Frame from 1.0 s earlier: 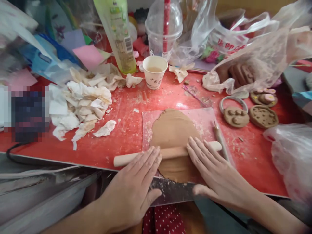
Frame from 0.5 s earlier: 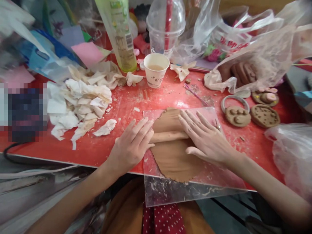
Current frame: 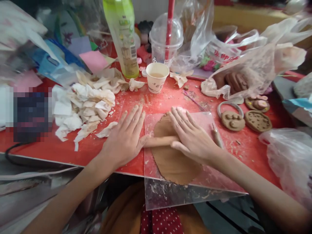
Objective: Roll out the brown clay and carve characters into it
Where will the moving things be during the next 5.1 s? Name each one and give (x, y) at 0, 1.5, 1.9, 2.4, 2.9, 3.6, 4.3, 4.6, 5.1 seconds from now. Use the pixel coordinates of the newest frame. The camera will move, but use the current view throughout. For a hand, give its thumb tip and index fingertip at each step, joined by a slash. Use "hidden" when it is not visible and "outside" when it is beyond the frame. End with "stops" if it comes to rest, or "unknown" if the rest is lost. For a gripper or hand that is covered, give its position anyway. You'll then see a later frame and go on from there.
wooden rolling pin: (160, 142) (158, 133) (159, 143) (169, 163) (168, 142) (163, 135) (165, 155) (164, 135) (163, 147)
left hand: (147, 149)/(144, 125) (146, 121)/(145, 98) (144, 149)/(144, 137) (159, 162)/(156, 137) (153, 118)/(151, 96) (149, 114)/(143, 90) (151, 149)/(150, 125) (149, 125)/(145, 101) (150, 149)/(149, 124)
right hand: (169, 157)/(171, 120) (176, 137)/(177, 108) (183, 153)/(177, 129) (188, 163)/(191, 132) (186, 114)/(191, 90) (183, 111)/(192, 87) (181, 148)/(186, 120) (183, 120)/(191, 94) (178, 138)/(185, 108)

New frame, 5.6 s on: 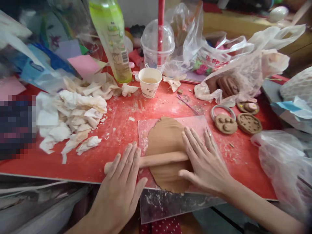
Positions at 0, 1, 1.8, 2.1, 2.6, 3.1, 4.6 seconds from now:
wooden rolling pin: (159, 159) (160, 160) (161, 134) (161, 140) (161, 134) stops
left hand: (143, 163)/(140, 137) (150, 178)/(147, 149) (146, 134)/(140, 113) (148, 144)/(141, 122) (148, 139)/(140, 118) (148, 135)/(141, 114) (149, 146)/(143, 122)
right hand: (174, 158)/(181, 123) (177, 167)/(181, 132) (174, 129)/(177, 104) (175, 141)/(178, 111) (177, 131)/(179, 105) (173, 126)/(179, 100) (177, 132)/(179, 105)

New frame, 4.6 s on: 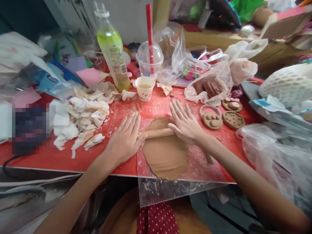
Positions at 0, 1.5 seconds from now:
wooden rolling pin: (156, 134) (124, 130)
clay carving knife: (209, 157) (206, 137)
left hand: (146, 144)/(140, 124) (121, 126)/(131, 132)
right hand: (169, 131)/(170, 109) (195, 119)/(194, 116)

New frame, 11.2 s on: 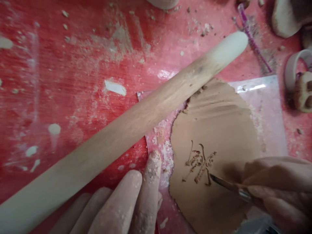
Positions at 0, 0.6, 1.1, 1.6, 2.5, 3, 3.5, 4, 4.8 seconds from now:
wooden rolling pin: (124, 130) (124, 130) (123, 96) (147, 113) (147, 98) (146, 90) (151, 99) (152, 99) (151, 113)

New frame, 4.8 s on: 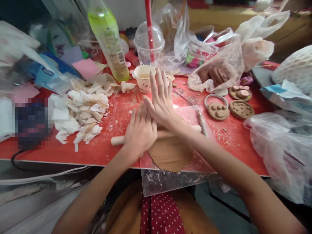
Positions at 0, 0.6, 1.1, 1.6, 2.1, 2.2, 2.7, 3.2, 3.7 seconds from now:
wooden rolling pin: (158, 135) (159, 126) (158, 130) (160, 133) (164, 148) (164, 151) (164, 147) (165, 148) (159, 115)
left hand: (153, 123)/(151, 108) (155, 114)/(150, 97) (157, 116)/(154, 99) (159, 121)/(155, 104) (163, 144)/(158, 123) (162, 149)/(158, 129) (166, 145)/(161, 125) (169, 150)/(165, 129) (146, 124)/(147, 112)
right hand: (142, 98)/(148, 76) (151, 87)/(151, 72) (161, 86)/(156, 79) (166, 86)/(167, 75) (166, 103)/(169, 101) (175, 110)/(176, 107) (170, 102)/(173, 99) (166, 107)/(171, 113) (199, 98)/(194, 99)

